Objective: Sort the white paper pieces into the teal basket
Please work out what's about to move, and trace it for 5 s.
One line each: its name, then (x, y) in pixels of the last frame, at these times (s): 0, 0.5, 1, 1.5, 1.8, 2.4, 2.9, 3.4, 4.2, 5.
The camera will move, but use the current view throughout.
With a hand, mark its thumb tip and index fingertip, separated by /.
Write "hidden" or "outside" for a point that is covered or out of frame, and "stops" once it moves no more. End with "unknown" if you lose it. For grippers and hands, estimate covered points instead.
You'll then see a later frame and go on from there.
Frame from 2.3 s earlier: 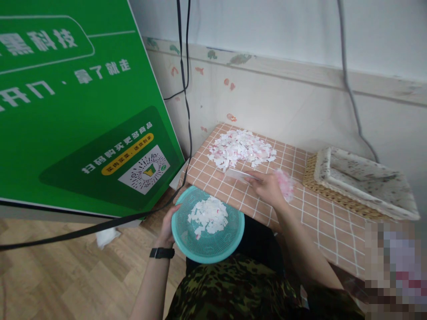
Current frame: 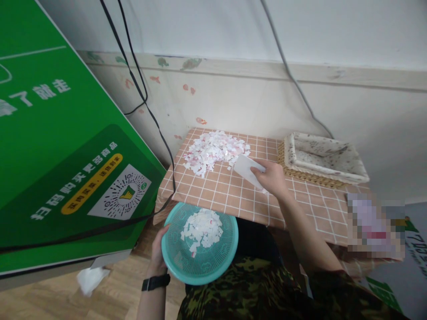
white scraper card: (249, 171) (244, 169) (241, 167) (240, 166) (242, 164) (239, 172) (237, 172) (239, 169) (230, 174) (238, 182)
right hand: (254, 167)/(251, 159) (249, 166)/(246, 158) (247, 165)/(243, 159) (246, 165)/(241, 159) (249, 165)/(244, 158) (247, 171)/(240, 163) (245, 171)/(239, 164) (244, 169)/(240, 162) (239, 177)/(234, 170) (244, 181)/(243, 178)

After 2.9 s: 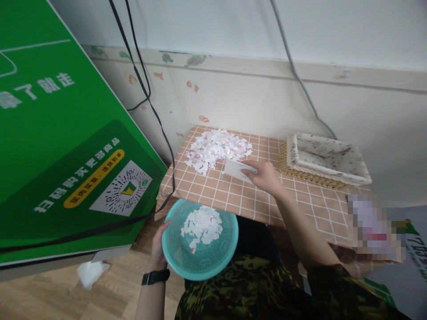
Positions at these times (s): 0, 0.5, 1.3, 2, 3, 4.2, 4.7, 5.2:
teal plastic basket: (200, 239) (200, 239) (200, 239) (200, 239) (207, 243) (210, 236) stops
white scraper card: (239, 171) (241, 167) (232, 173) (240, 180) (260, 170) (244, 163) stops
left hand: (173, 223)/(177, 221) (173, 223)/(178, 221) (173, 223)/(177, 222) (173, 223)/(178, 220) (180, 224)/(185, 221) (186, 226)/(189, 223) stops
right hand: (247, 169)/(242, 162) (247, 167)/(242, 160) (241, 175)/(236, 169) (246, 179)/(245, 176) (265, 169)/(266, 163) (250, 161)/(250, 152) stops

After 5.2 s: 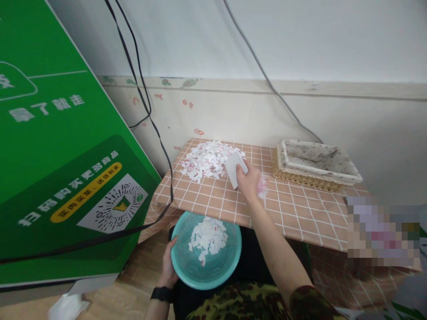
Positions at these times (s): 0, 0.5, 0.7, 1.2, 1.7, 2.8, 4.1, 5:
teal plastic basket: (206, 249) (208, 258) (209, 257) (209, 251) stops
white scraper card: (236, 168) (235, 165) (233, 168) (235, 169) (234, 173) (232, 176) (232, 176) (227, 179)
left hand: (180, 240)/(183, 237) (179, 250)/(184, 246) (180, 249)/(184, 245) (180, 244)/(184, 242) stops
right hand: (240, 166)/(240, 159) (237, 162)/(234, 155) (236, 162)/(233, 156) (238, 164)/(235, 159) (237, 167)/(234, 164) (233, 171)/(231, 166) (234, 172)/(230, 167) (230, 175)/(226, 169)

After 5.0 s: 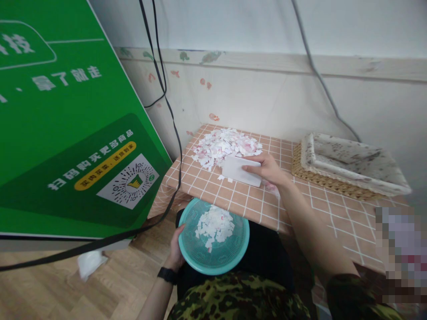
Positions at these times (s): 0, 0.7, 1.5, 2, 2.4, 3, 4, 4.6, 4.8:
teal plastic basket: (214, 236) (214, 238) (217, 244) (216, 244) (216, 243) (215, 242) (223, 250) (219, 255) (214, 256)
white scraper card: (242, 171) (242, 169) (241, 170) (231, 177) (230, 178) (242, 164) (242, 166) (238, 167) (255, 160)
left hand: (186, 227)/(191, 226) (187, 228)/(192, 227) (184, 230)/(190, 228) (183, 227)/(188, 226) (181, 224)/(186, 223) (183, 223)/(188, 222) (190, 228)/(196, 228) (185, 233)/(190, 233) (180, 235)/(186, 233)
right hand: (245, 167)/(241, 160) (248, 168)/(243, 160) (246, 168)/(241, 161) (236, 175)/(230, 168) (235, 175)/(234, 176) (250, 161)/(246, 160) (247, 161)/(246, 164) (246, 163)/(244, 165) (260, 160)/(258, 157)

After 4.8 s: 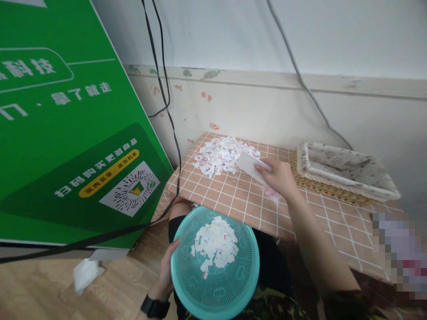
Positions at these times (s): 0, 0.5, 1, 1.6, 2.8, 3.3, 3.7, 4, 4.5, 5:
teal plastic basket: (215, 263) (208, 263) (205, 263) (210, 261) stops
white scraper card: (253, 168) (243, 182) (229, 186) (263, 179) (251, 173) (238, 187) (268, 184) (250, 177) (247, 178) (249, 175)
left hand: (181, 241)/(186, 240) (177, 244)/(182, 242) (174, 246)/(178, 244) (181, 242)/(185, 241) stops
right hand: (258, 167)/(255, 165) (252, 184)/(249, 182) (236, 185)/(234, 184) (269, 178)/(267, 178) (258, 172)/(256, 173) (247, 183)/(248, 188) (274, 181)/(273, 183) (256, 174)/(255, 175) stops

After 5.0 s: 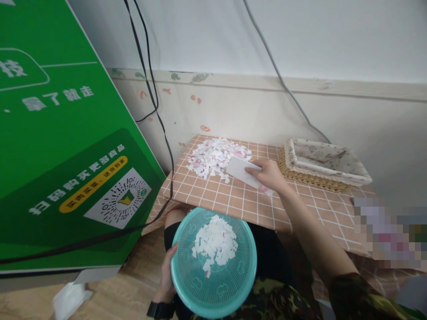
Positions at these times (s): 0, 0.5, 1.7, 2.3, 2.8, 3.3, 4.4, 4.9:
white scraper card: (244, 172) (238, 175) (231, 174) (232, 173) (231, 172) (223, 171) (235, 183) (234, 184)
small bunch of white paper scraps: (225, 179) (223, 183) (223, 183) (223, 183) (223, 183) (223, 183) (222, 189) (221, 191)
right hand: (248, 169)/(247, 170) (244, 172)/(244, 175) (240, 172)/(241, 176) (241, 172)/(242, 175) (240, 170)/(240, 172) (235, 169)/(234, 171) (244, 179)/(243, 181) (241, 187)/(238, 186)

